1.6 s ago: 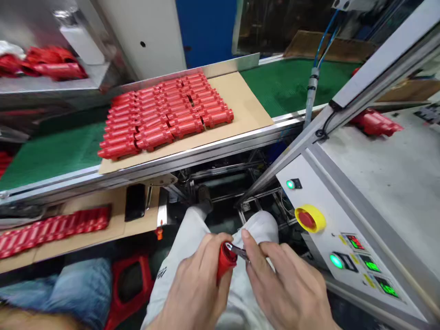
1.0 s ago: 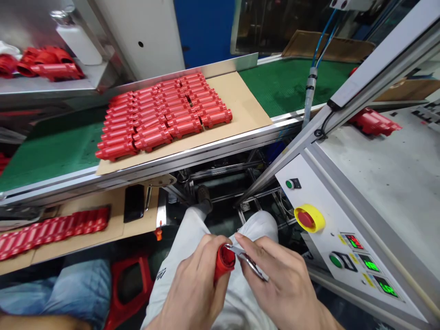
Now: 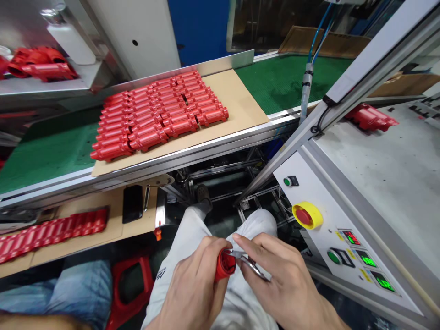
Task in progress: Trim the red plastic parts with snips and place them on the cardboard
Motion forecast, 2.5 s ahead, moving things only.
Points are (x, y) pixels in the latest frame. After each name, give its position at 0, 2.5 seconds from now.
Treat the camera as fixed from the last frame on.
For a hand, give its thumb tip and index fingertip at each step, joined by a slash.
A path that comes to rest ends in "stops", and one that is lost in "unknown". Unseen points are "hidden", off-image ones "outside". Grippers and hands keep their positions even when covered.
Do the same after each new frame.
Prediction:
red plastic part: (225, 265) (223, 26)
left hand: (221, 260)/(231, 251) (228, 53)/(224, 51)

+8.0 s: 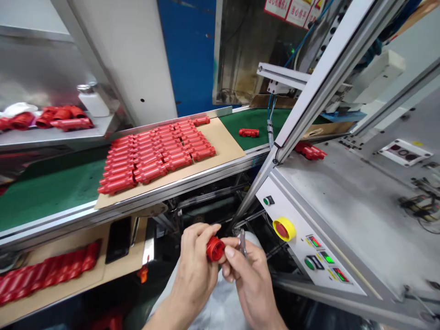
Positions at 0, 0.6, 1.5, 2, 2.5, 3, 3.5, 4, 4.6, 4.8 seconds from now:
metal snips: (243, 243) (242, 243) (242, 263) (237, 249) (240, 246) (235, 262) (232, 269) stops
red plastic part: (215, 248) (213, 252) (211, 252) (213, 245) (198, 253) (201, 264) (205, 277) stops
left hand: (207, 245)/(216, 225) (212, 241)/(214, 235) (206, 247)/(214, 236) (206, 245)/(215, 233) (192, 242)/(204, 228) (207, 271)/(192, 268) (213, 277)/(198, 285) (213, 279)/(201, 295) (214, 280)/(199, 287) (214, 280)/(197, 285)
right hand: (227, 248)/(218, 245) (222, 244)/(214, 247) (220, 254)/(217, 248) (226, 237)/(223, 244) (232, 261)/(233, 233) (239, 273)/(232, 246) (242, 275)/(231, 252) (243, 276)/(233, 252) (241, 270)/(232, 251) (242, 269)/(232, 252)

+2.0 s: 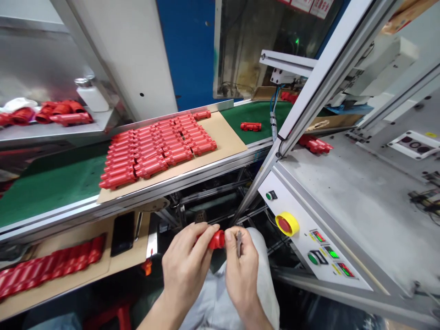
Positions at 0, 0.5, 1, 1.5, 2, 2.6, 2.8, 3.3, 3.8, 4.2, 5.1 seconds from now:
metal snips: (239, 244) (242, 241) (236, 257) (233, 263) (235, 264) (236, 262) (235, 262) (273, 264) (243, 268) (244, 266) (246, 260)
red plastic part: (214, 240) (200, 248) (203, 259) (206, 272) (208, 276) (207, 275) (206, 276) (207, 271) (211, 279) (212, 280) (215, 275)
left hand: (207, 240)/(216, 228) (193, 236)/(205, 223) (208, 266)/(193, 262) (214, 271)/(199, 280) (214, 274)/(201, 290) (216, 274)/(200, 282) (215, 274)/(198, 280) (216, 272)/(196, 277) (221, 283)/(206, 287) (220, 287)/(211, 288) (221, 280)/(211, 277)
right hand: (227, 232)/(224, 239) (234, 255)/(235, 228) (241, 267)/(233, 241) (243, 269)/(232, 247) (244, 271)/(234, 247) (242, 264)/(234, 246) (243, 263)/(234, 246) (261, 265)/(261, 243) (252, 271)/(242, 248) (250, 270)/(241, 248) (250, 266)/(243, 242)

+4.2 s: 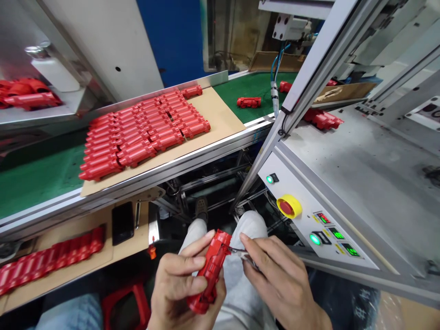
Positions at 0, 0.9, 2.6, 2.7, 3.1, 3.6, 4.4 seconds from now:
metal snips: (244, 255) (246, 249) hidden hidden hidden hidden (269, 226)
red plastic part: (210, 270) (213, 265) (204, 93) (203, 93) (198, 95) stops
red plastic part: (249, 103) (249, 103) (249, 103) (249, 103) (258, 102) (256, 207) (221, 238)
left hand: (219, 277)/(208, 283) (221, 270)/(207, 271) (217, 93)/(213, 88) (229, 94)/(230, 85) (270, 103)/(268, 98) (272, 214)/(263, 176) (232, 249)/(220, 243)

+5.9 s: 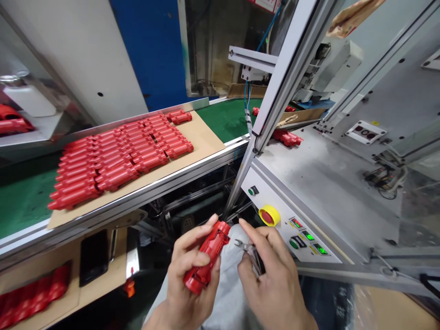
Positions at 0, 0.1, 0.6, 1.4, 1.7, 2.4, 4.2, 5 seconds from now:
metal snips: (249, 251) (248, 252) (246, 249) (245, 246) (244, 241) (253, 251) (255, 252) (254, 261)
red plastic part: (208, 256) (211, 258) (215, 262) (215, 260) (214, 258) (217, 267) (221, 262) (217, 260)
left hand: (214, 255)/(209, 262) (216, 255)/(212, 264) (218, 259)/(221, 267) (219, 256)/(218, 262) (221, 255)/(217, 258) (221, 263)/(223, 270) (221, 270)/(225, 260) (215, 272)/(220, 258)
right hand: (252, 252)/(242, 221) (251, 251)/(241, 223) (246, 246)/(241, 222) (245, 241)/(236, 223) (242, 240)/(231, 228) (254, 244)/(244, 224) (254, 246)/(241, 239) (247, 254)/(238, 252)

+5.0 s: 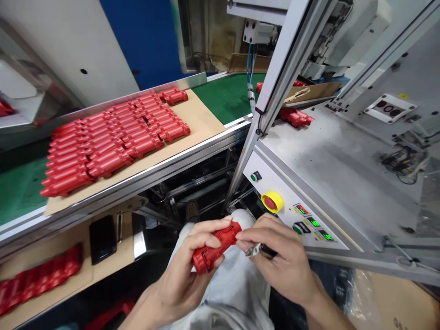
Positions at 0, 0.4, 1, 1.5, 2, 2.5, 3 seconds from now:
metal snips: (256, 249) (244, 249) (253, 240) (233, 241) (236, 249) (239, 250) (234, 253)
red plastic part: (217, 247) (211, 244) (202, 241) (208, 254) (209, 265) (216, 263) (215, 264)
right hand: (248, 242)/(238, 241) (249, 235)/(240, 243) (242, 244)/(239, 244) (213, 248)/(207, 250) (215, 257)/(207, 260) (245, 248)/(229, 230) (236, 243)/(223, 228)

